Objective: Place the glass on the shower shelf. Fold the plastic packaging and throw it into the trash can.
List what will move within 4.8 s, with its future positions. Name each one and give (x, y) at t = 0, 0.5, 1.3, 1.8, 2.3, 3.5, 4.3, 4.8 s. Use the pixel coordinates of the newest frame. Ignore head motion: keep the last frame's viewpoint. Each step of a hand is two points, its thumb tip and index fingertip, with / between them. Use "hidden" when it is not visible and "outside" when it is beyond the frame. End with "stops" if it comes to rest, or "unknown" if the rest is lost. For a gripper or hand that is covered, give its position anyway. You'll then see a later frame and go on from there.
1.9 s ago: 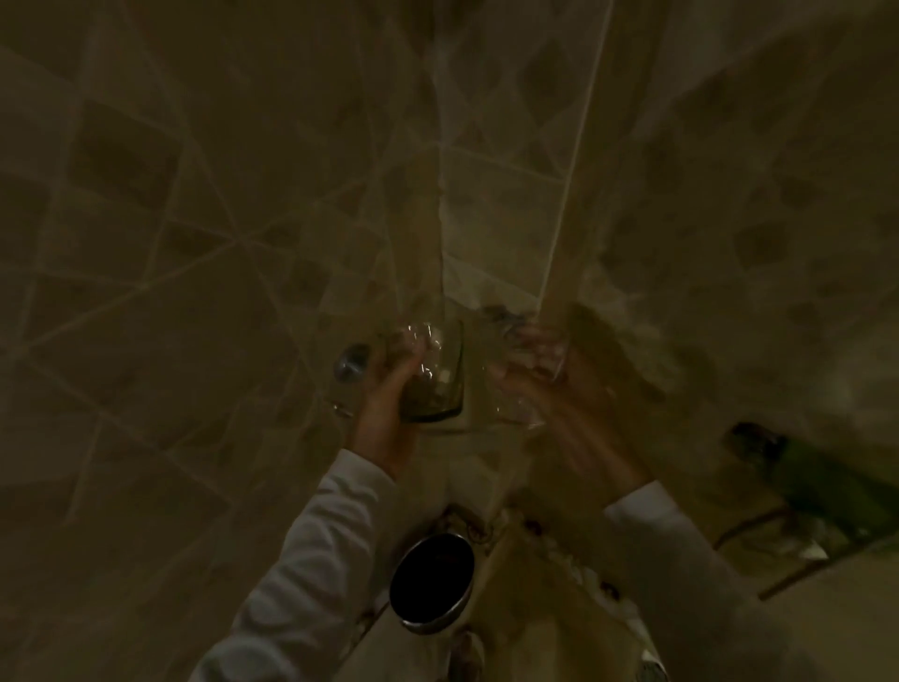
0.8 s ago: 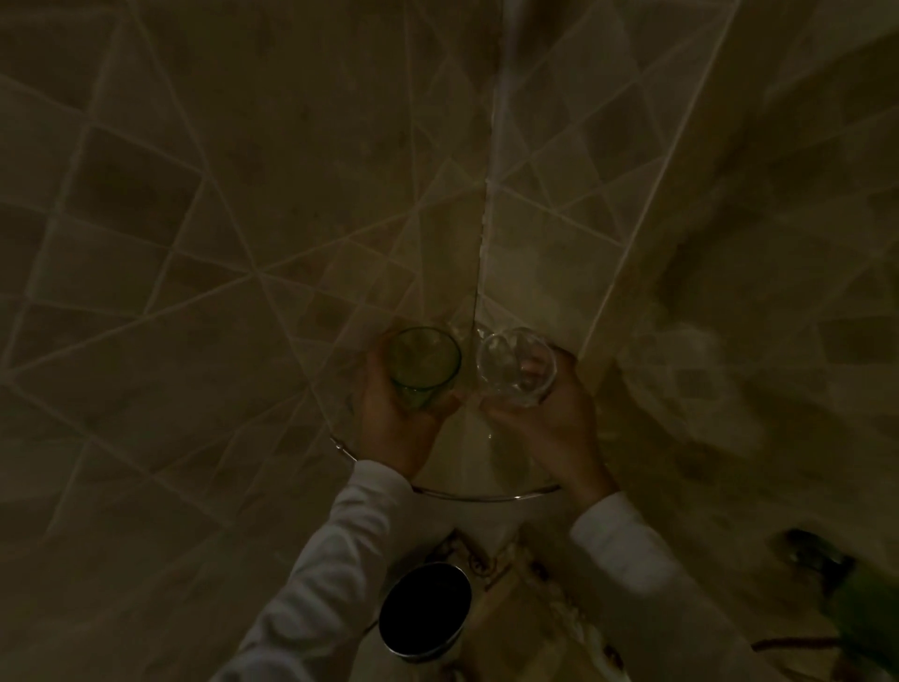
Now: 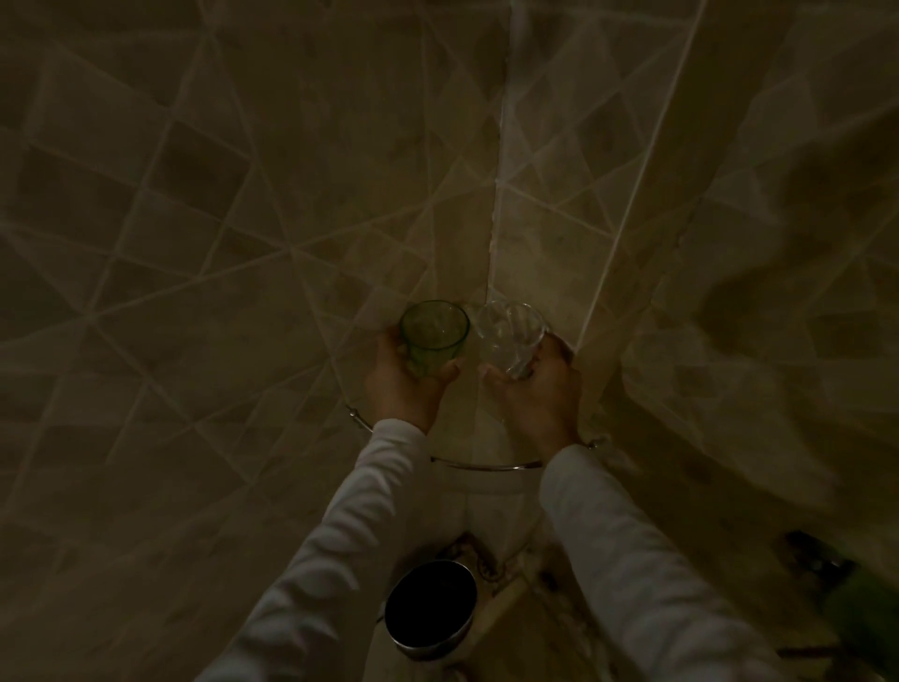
left hand: (463, 365)/(410, 331) (474, 358)/(411, 309) (455, 417)/(428, 395) (371, 562)/(310, 512) outside unknown
right hand: (479, 366)/(524, 332) (475, 363)/(519, 342) (499, 442)/(509, 410) (398, 580)/(394, 516) outside unknown

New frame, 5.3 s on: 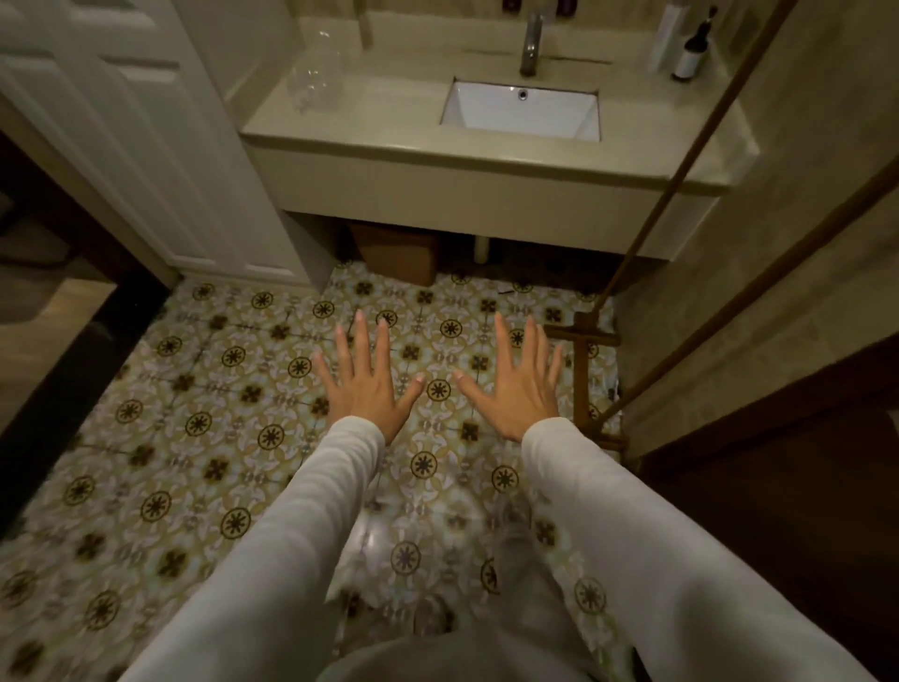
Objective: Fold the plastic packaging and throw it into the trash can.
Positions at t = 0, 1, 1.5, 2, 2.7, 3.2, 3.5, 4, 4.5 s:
clear plastic packaging: (317, 76) (317, 76) (317, 76) (317, 76) (317, 76) (313, 57) (316, 44) (346, 30) (358, 34)
left hand: (421, 374)/(375, 324) (360, 205)/(317, 186) (302, 141)/(267, 128) (303, 80)/(275, 71) (295, 66)/(282, 80) (306, 64)/(296, 59) (295, 41)/(285, 45) (296, 50)/(291, 48) (319, 29)/(324, 31)
right hand: (459, 370)/(502, 316) (385, 181)/(402, 145) (340, 126)/(362, 97) (338, 69)/(361, 53) (326, 49)/(347, 61) (316, 51)/(325, 64) (339, 41)/(339, 39) (372, 16)/(372, 24) (388, 16)/(386, 33)

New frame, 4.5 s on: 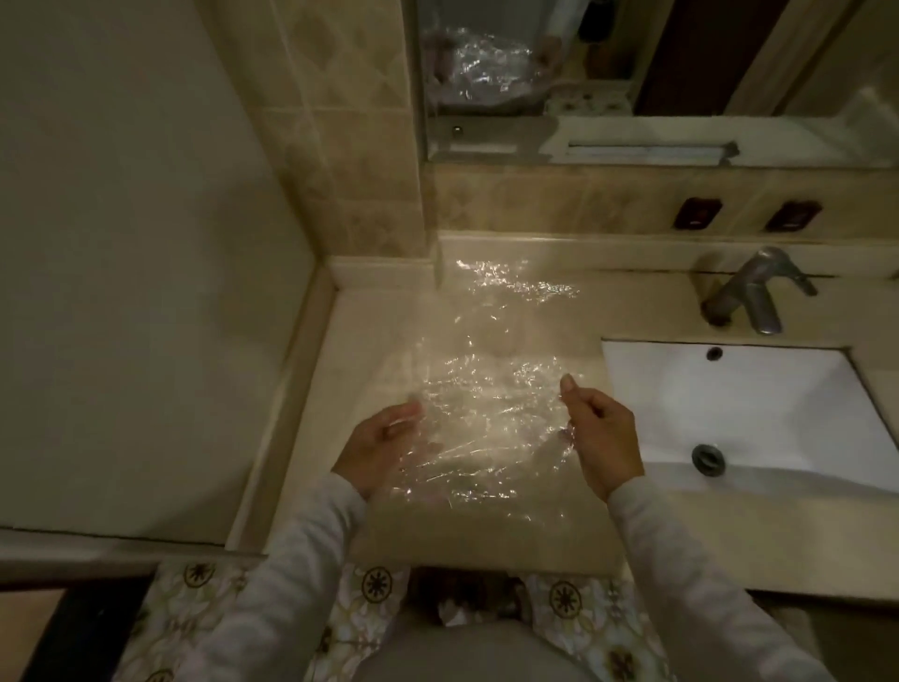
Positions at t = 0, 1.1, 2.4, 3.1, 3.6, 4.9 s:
clear plastic packaging: (492, 401) (639, 494) outside hidden hidden hidden
left hand: (417, 418)/(424, 411) (580, 452)/(583, 457) outside unknown
right hand: (562, 381)/(555, 404) (708, 549)/(714, 555) unknown

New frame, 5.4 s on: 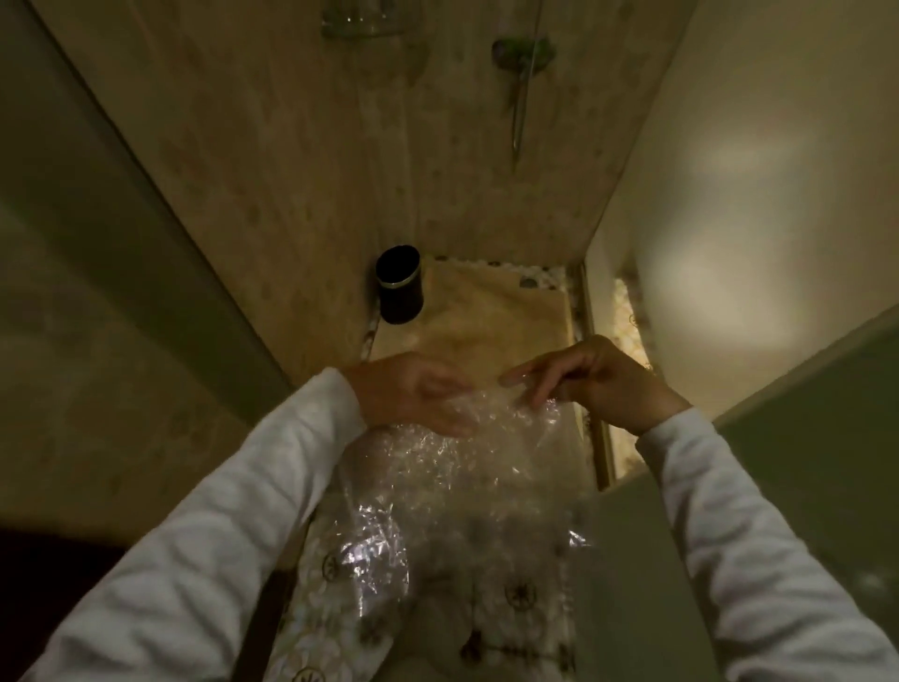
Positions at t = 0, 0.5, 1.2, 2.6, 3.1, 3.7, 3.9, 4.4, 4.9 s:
clear plastic packaging: (464, 499) (475, 300) (532, 208) (465, 76) (442, 68) (448, 70) (442, 83) (416, 152) (419, 231)
left hand: (455, 427)/(474, 397) (451, 279)/(446, 274) (489, 190)/(495, 184) (456, 72)/(453, 78) (429, 77)/(430, 68) (441, 78)/(426, 71) (432, 90)/(430, 85) (416, 156)/(401, 155) (412, 236)/(404, 235)
right hand: (544, 400)/(532, 408) (504, 289)/(531, 293) (565, 189)/(559, 176) (474, 75)/(471, 70) (455, 70)/(447, 54) (450, 62)/(447, 49) (438, 58)/(428, 74) (414, 133)/(407, 150) (425, 227)/(421, 229)

